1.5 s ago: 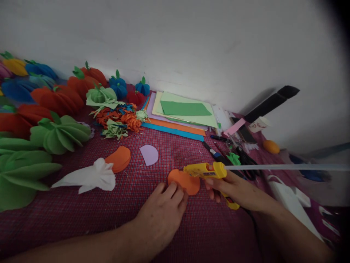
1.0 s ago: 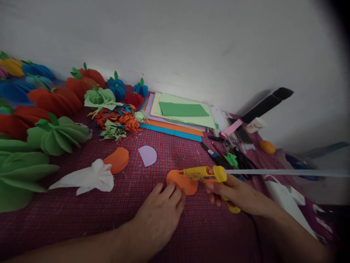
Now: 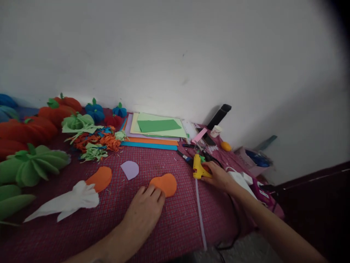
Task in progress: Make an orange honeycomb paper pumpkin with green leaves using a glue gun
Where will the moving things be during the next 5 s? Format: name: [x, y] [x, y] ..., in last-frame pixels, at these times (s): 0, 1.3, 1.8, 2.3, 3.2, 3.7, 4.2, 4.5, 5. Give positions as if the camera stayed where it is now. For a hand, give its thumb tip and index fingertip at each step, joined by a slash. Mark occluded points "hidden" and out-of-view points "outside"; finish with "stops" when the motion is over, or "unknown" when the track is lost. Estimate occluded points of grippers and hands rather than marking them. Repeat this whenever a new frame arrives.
small green paper leaf: hidden hidden hidden hidden [212, 152] [171, 194] [166, 183] [162, 173] [162, 170]
left hand: [158, 201]/[163, 196] [150, 200]/[162, 196] unknown
right hand: [202, 178]/[201, 166] [219, 197]/[211, 198] [204, 161]/[203, 160] unknown

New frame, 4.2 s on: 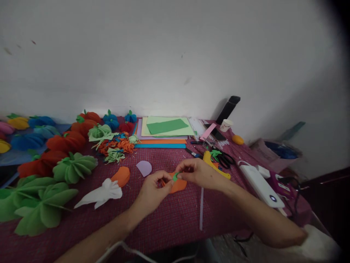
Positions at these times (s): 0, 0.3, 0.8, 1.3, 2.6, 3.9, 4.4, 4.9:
small green paper leaf: [175, 178] [171, 169] [173, 167] [171, 168] stops
left hand: [173, 181]/[172, 185] [169, 175]/[169, 178] [167, 188]/[169, 189] [166, 188]/[168, 188] [166, 189]/[168, 188] [168, 187]/[171, 186] stops
right hand: [177, 177]/[176, 176] [173, 168]/[172, 167] [174, 165]/[173, 169] [173, 166]/[173, 171] stops

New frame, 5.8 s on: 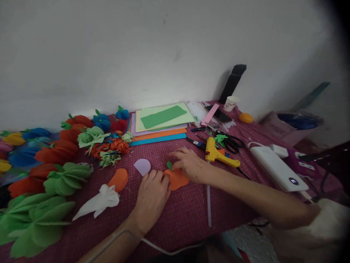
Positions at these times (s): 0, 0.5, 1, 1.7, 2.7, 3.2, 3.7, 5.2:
orange honeycomb paper pumpkin: [176, 178] [176, 178] [176, 178] [176, 178] [177, 178] [175, 176] [169, 165] [172, 171]
small green paper leaf: [170, 165] [170, 165] [170, 165] [170, 165] [170, 165] [167, 166] [162, 154] [159, 169]
left hand: [168, 183]/[168, 181] [167, 184]/[168, 180] [168, 184]/[169, 180] [167, 185]/[169, 181] [164, 182]/[167, 176] [165, 178]/[160, 163] [162, 173]/[162, 171] [163, 174]/[166, 169]
right hand: [178, 168]/[171, 172] [176, 171]/[171, 172] [177, 164]/[171, 168] [185, 161]/[184, 161] [182, 173]/[181, 165] [180, 171]/[181, 168] [176, 159]/[177, 158] [172, 167]/[167, 169]

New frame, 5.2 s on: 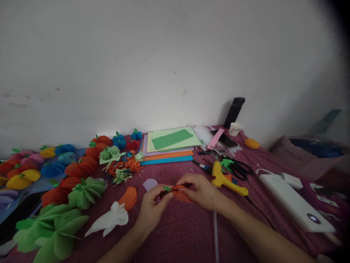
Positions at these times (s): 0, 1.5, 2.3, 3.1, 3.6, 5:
orange honeycomb paper pumpkin: [179, 193] [178, 193] [171, 190] stops
small green paper leaf: [167, 189] [165, 189] hidden [162, 179] [163, 179] hidden
left hand: [171, 194]/[174, 190] [170, 192]/[172, 193] [175, 193]/[175, 182] [175, 197]/[172, 176] [171, 196]/[173, 178] [172, 198]/[174, 181]
right hand: [180, 189]/[175, 189] [179, 190]/[175, 189] [174, 202]/[166, 186] [177, 202]/[168, 187] [179, 200]/[170, 190] [181, 200]/[170, 185]

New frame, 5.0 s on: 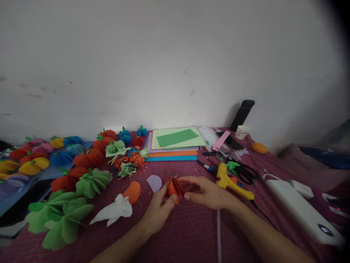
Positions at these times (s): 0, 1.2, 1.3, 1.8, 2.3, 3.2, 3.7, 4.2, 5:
right hand: [186, 197]/[175, 182] [184, 199]/[173, 183] [185, 199]/[173, 183] [189, 191]/[178, 177] [186, 193]/[181, 189] stops

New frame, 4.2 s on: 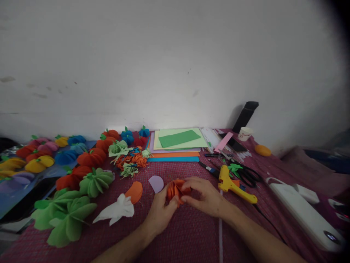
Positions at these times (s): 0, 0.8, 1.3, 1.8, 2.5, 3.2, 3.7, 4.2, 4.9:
orange honeycomb paper pumpkin: [177, 190] [176, 189] [176, 187] [172, 189] [175, 190] [180, 195] [180, 188] [182, 187] [182, 185]
small green paper leaf: hidden hidden hidden [165, 175] [169, 178] [177, 184] [181, 173] [185, 171] [186, 173]
right hand: [184, 199]/[183, 194] [184, 196]/[182, 193] [184, 197]/[180, 186] [184, 200]/[176, 195] [181, 189]/[181, 191] [182, 190]/[182, 191] [185, 184]/[183, 182] [189, 181]/[186, 176] [180, 191]/[179, 183]

